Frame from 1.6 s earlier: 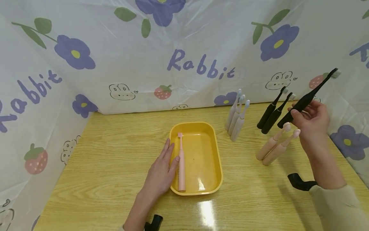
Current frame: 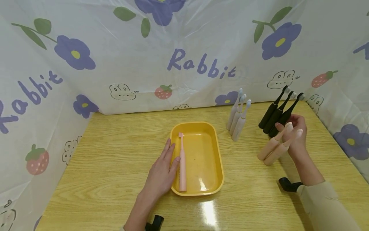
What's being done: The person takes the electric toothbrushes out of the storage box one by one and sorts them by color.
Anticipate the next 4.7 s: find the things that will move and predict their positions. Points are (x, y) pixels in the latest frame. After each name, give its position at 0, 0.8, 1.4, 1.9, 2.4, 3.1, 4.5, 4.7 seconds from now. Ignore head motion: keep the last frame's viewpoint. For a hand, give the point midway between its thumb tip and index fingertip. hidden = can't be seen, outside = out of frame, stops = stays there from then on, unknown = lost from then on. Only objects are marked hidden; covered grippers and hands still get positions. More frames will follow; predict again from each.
pink electric toothbrush: (183, 164) (183, 164) (183, 164) (183, 164) (183, 164) (181, 164) (191, 155) (196, 149)
right hand: (275, 119) (289, 108) (316, 94) (217, 125) (186, 145) (179, 148) (184, 149) (188, 143)

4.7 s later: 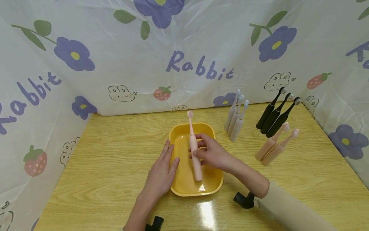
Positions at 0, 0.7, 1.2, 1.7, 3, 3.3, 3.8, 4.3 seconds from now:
pink electric toothbrush: (194, 149) (208, 140) (217, 136) (227, 137) (281, 158) (293, 159) (290, 156) (286, 155)
right hand: (187, 144) (200, 136) (209, 134) (218, 137) (272, 155) (283, 155) (280, 153) (276, 153)

